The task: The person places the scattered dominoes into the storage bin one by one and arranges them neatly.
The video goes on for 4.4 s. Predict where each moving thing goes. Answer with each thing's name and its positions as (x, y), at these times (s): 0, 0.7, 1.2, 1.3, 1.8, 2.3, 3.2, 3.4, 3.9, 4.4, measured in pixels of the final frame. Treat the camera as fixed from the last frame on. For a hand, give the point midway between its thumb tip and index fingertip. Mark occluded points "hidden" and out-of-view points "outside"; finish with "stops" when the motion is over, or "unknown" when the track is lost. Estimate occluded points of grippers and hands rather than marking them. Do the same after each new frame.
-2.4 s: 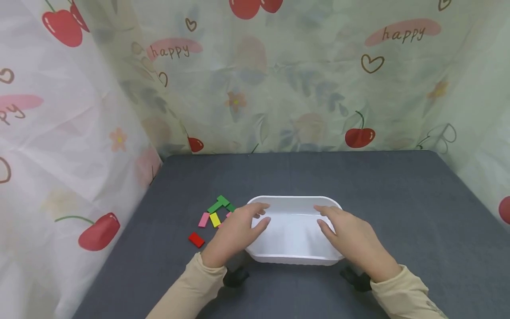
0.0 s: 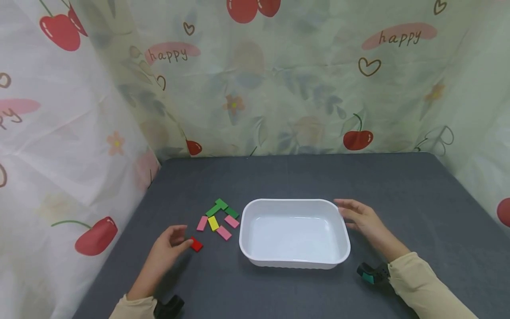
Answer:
red domino: (195, 244) (195, 243) (195, 244) (195, 244) (195, 244) (194, 243) (246, 215) (271, 222) (287, 234) (286, 236)
left hand: (193, 230) (198, 238) (199, 241) (199, 242) (198, 242) (198, 241) (248, 215) (270, 220) (286, 232) (286, 235)

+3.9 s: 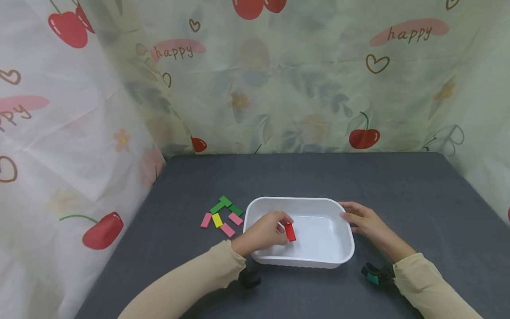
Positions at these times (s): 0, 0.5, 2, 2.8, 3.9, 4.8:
red domino: (290, 232) (290, 235) (290, 235) (297, 234) (329, 230) (329, 230)
left hand: (290, 231) (289, 233) (290, 233) (293, 235) (322, 229) (262, 184)

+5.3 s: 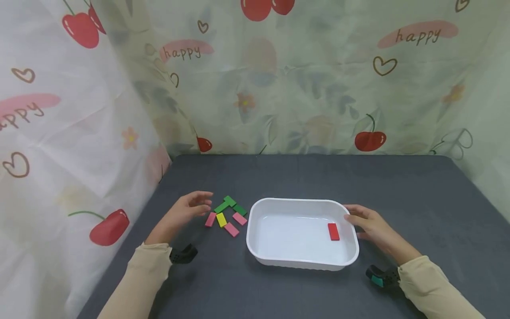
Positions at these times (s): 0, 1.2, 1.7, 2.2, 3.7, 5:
pink domino: (210, 219) (211, 219) (210, 217) (222, 197) (298, 231) (296, 231)
left hand: (214, 200) (212, 217) (212, 216) (223, 197) (295, 230) (293, 231)

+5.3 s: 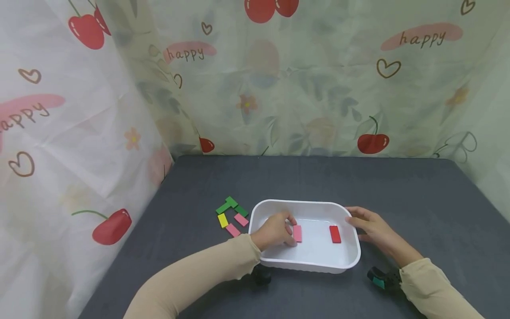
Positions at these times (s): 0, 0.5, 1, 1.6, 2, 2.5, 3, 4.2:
pink domino: (297, 233) (297, 233) (297, 233) (301, 233) (312, 234) (321, 234) (326, 234) (327, 233)
left hand: (294, 232) (294, 232) (290, 229) (294, 233) (305, 234) (315, 234) (319, 234) (274, 188)

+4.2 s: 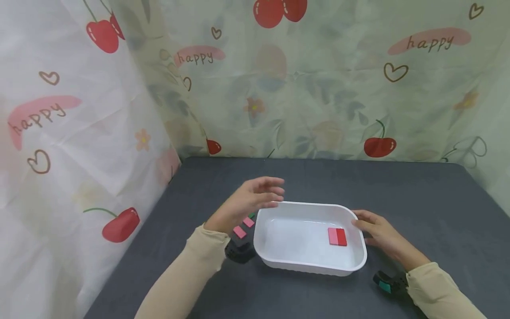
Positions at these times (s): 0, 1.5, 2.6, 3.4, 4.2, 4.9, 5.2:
pink domino: (239, 231) (239, 231) (240, 232) (259, 202) (295, 229) (295, 235) (295, 235)
left hand: (280, 189) (239, 229) (241, 230) (260, 202) (294, 228) (293, 234) (293, 233)

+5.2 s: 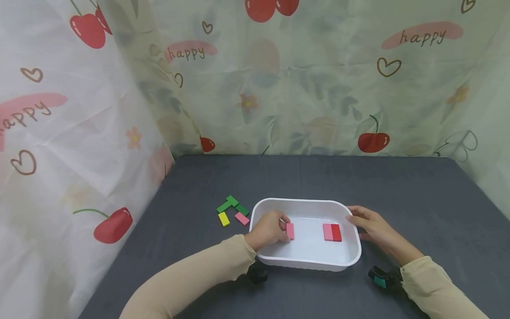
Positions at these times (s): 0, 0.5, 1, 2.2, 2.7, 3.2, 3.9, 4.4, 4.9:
pink domino: (290, 231) (290, 231) (290, 231) (304, 230) (312, 231) (319, 231) stops
left hand: (288, 230) (288, 230) (288, 229) (299, 230) (308, 231) (313, 233) (315, 233) (314, 228) (277, 197)

